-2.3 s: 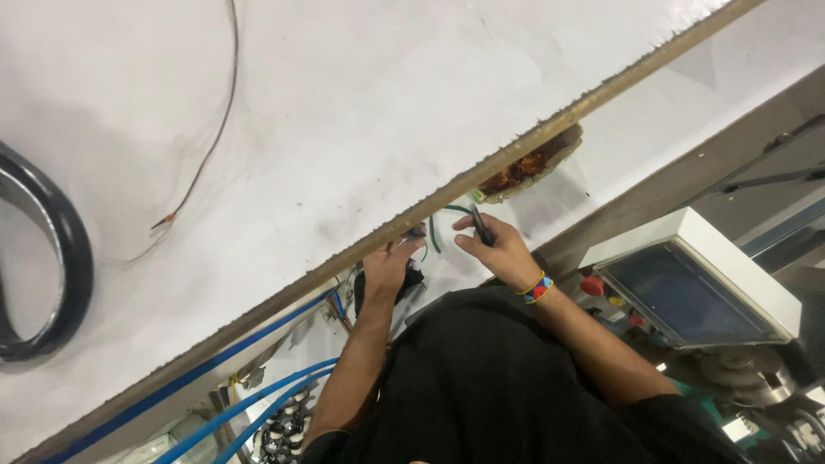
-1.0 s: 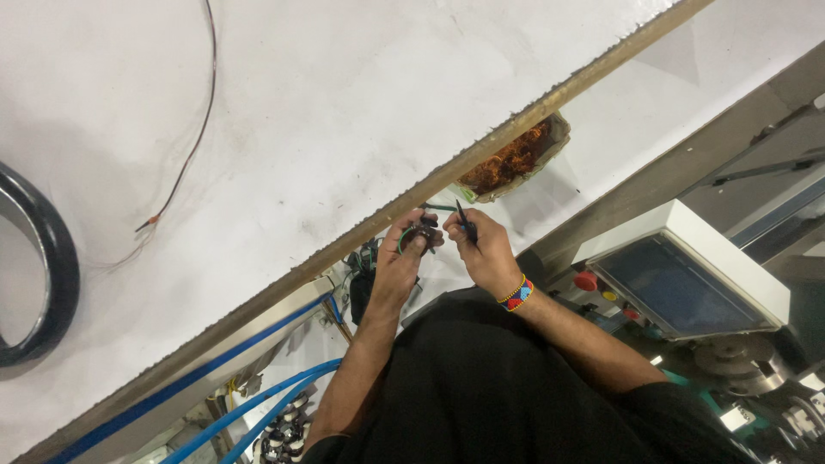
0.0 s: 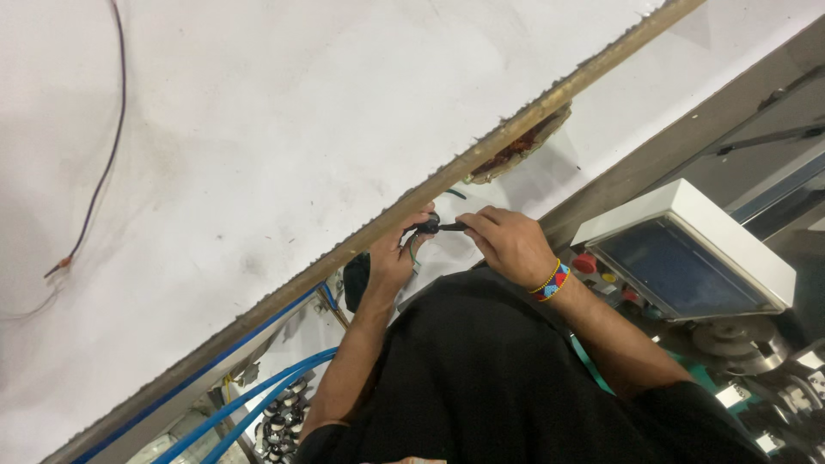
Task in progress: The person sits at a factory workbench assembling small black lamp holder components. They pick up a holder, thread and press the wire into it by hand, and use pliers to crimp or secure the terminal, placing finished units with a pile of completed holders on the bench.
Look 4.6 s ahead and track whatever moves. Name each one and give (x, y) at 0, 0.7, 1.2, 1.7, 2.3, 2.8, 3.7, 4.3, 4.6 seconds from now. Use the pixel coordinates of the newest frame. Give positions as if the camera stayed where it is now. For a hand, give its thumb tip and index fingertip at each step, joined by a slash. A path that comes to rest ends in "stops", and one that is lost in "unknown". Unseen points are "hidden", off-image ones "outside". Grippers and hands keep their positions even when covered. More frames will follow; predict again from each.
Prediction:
black tweezers: (456, 227) (459, 236) (470, 234) (473, 247) (466, 244) (459, 247) stops
black holder with green wire: (428, 226) (430, 229) (446, 233) (451, 240) (446, 241) stops
left hand: (436, 236)/(427, 216) (433, 242)/(431, 224) (450, 240)/(455, 222) (439, 242)/(452, 230) (439, 244)/(448, 231) stops
right hand: (468, 233)/(464, 218) (471, 239)/(466, 225) (481, 242)/(480, 230) (481, 258)/(477, 244) (480, 257)/(470, 239) (474, 258)/(464, 243) stops

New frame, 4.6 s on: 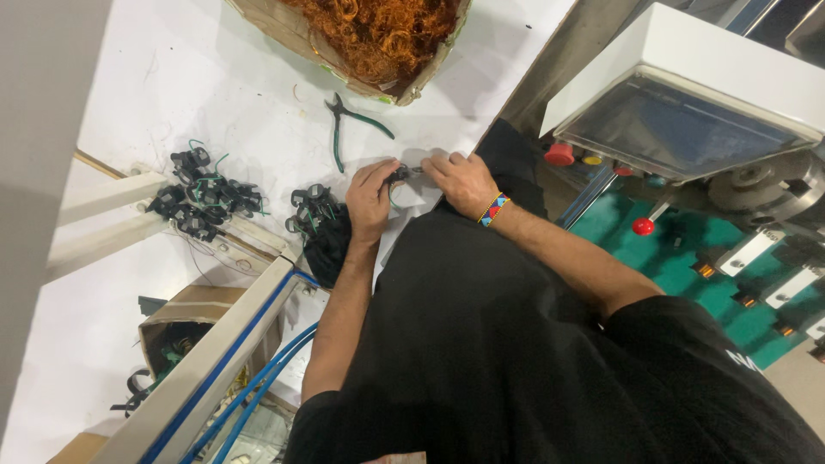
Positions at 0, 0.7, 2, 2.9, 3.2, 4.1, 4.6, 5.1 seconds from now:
black tweezers: (419, 170) (415, 171) (419, 171) (423, 169) (424, 168) (430, 160) (442, 134) (418, 164)
black holder with green wire: (400, 173) (397, 172) (398, 172) (404, 172) (405, 171) (394, 160) (388, 163) (381, 166)
left hand: (388, 181)/(395, 163) (393, 179)/(394, 162) (388, 180)/(396, 160) (395, 180)/(402, 159) (399, 180)/(405, 159) (390, 174)/(388, 151) (385, 177)/(380, 154) (378, 177)/(373, 155)
right hand: (441, 181)/(422, 164) (434, 178)/(422, 168) (428, 180)/(424, 168) (437, 173)/(427, 164) (436, 170)/(428, 161) (420, 176)/(411, 158) (426, 151)/(431, 148) (411, 172)/(392, 162)

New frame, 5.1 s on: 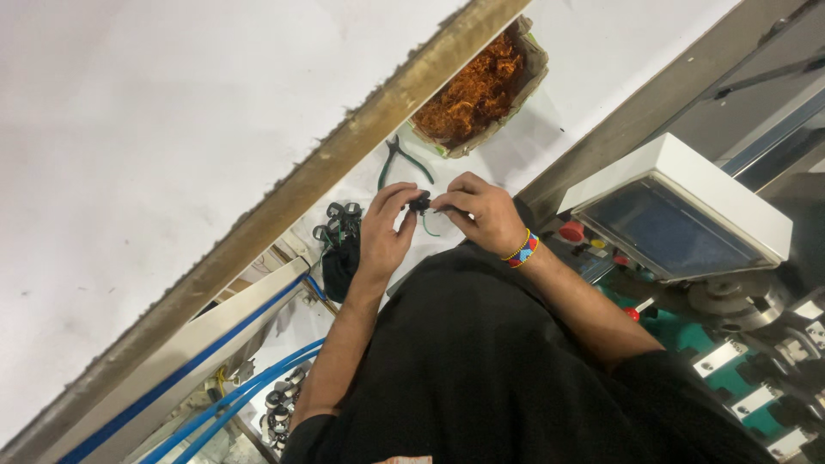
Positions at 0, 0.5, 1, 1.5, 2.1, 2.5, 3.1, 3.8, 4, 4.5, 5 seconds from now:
black tweezers: (452, 209) (465, 207) (486, 179) (453, 193) (445, 202) (445, 190) (458, 201) (451, 206) (450, 207) (450, 204) (447, 210)
black holder with green wire: hidden hidden hidden hidden hidden (414, 198) (437, 200) (437, 207) (437, 207) (437, 203) (436, 210)
left hand: (413, 212)/(418, 191) (424, 218)/(429, 198) (422, 207)/(414, 182) (294, 170)/(279, 157) (359, 191)/(350, 181) (411, 198)/(408, 169) (423, 214)/(425, 201) (421, 212)/(420, 206) (418, 205)/(416, 200) (419, 199)/(416, 195) (423, 196)/(425, 191)
right hand: (444, 214)/(432, 201) (441, 220)/(449, 210) (459, 188)/(469, 186) (443, 209)/(449, 177) (442, 213)/(443, 194) (436, 210)/(432, 178) (444, 212)/(440, 190) (450, 214)/(444, 196) (452, 216)/(445, 196) (447, 216)/(444, 194) (450, 219)/(447, 206)

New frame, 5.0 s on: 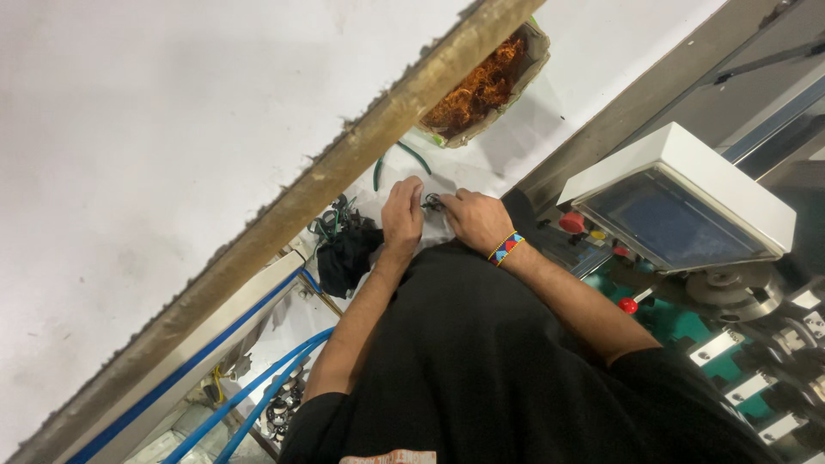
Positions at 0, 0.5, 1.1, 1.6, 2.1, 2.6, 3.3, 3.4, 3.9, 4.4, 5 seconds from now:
black tweezers: (443, 202) (446, 205) (450, 197) (468, 191) (453, 194) (446, 196) (450, 200) (449, 201) (442, 188) stops
black holder with green wire: (432, 202) (436, 204) (436, 187) (435, 183) (429, 190) (430, 193) (426, 193) (425, 192) (422, 190) (401, 187) (403, 187)
left hand: (418, 188)/(421, 183) (427, 199)/(429, 196) (412, 205)/(411, 203) (432, 196)/(439, 170) (426, 199)/(429, 177) (424, 202)/(431, 185) (418, 200)/(425, 186) (418, 201)/(425, 186) (414, 197)/(420, 181) (398, 195)/(398, 169) (398, 197)/(401, 169)
right hand: (446, 211)/(443, 197) (447, 213)/(454, 209) (450, 203)/(452, 195) (464, 196)/(467, 185) (458, 201)/(457, 192) (451, 202)/(451, 195) (457, 206)/(454, 195) (451, 209)/(449, 199) (449, 193)/(450, 186) (440, 198)/(442, 187) (438, 195)/(442, 184)

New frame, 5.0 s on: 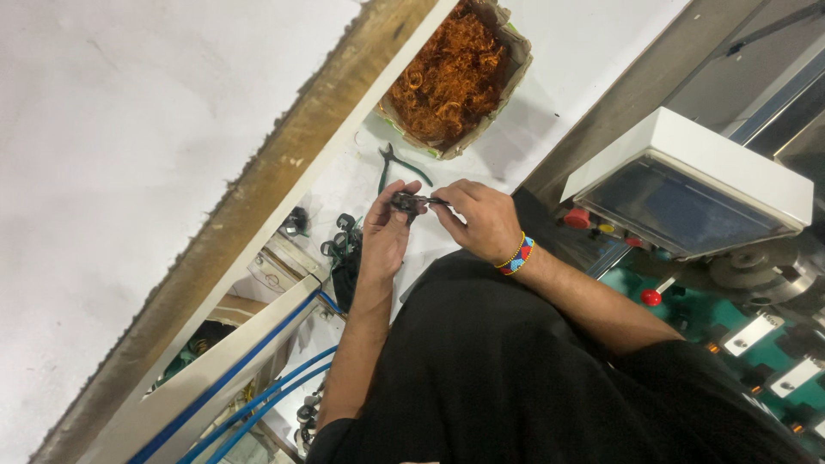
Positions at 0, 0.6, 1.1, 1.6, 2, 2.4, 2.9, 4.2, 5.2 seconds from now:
black tweezers: (436, 201) (447, 214) (446, 196) (455, 196) (460, 171) (450, 180) (461, 193) (478, 139) (443, 195)
black holder with green wire: (405, 202) (411, 209) (407, 196) (421, 208) (390, 190) (400, 192) (427, 203) hidden hidden
left hand: (400, 213)/(401, 185) (407, 215)/(412, 189) (415, 206)/(408, 180) (426, 214)/(425, 189) (405, 195)/(386, 172) (411, 199)/(397, 176) (424, 217)/(423, 196) (342, 187)/(329, 175) (381, 200)/(369, 189)
right hand: (435, 207)/(437, 196) (439, 223)/(440, 218) (423, 204)/(430, 198) (442, 207)/(444, 202) (436, 180)/(441, 174) (425, 188)/(423, 177) (440, 201)/(438, 194) (459, 146)/(462, 123) (431, 213)/(429, 195)

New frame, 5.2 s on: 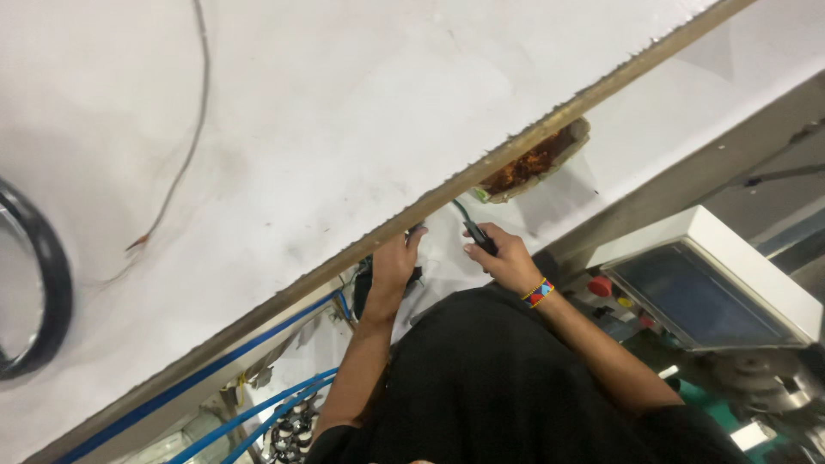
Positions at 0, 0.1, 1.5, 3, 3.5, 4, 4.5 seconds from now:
black holder with green wire: (414, 232) (439, 229) (460, 241) (457, 243) (455, 245) (464, 242) (457, 242)
left hand: (423, 227)/(415, 214) (448, 237)/(441, 214) (452, 239)/(454, 234) (453, 238)/(453, 234) (440, 232)/(443, 228) (445, 242)/(444, 240) (444, 235)/(447, 237)

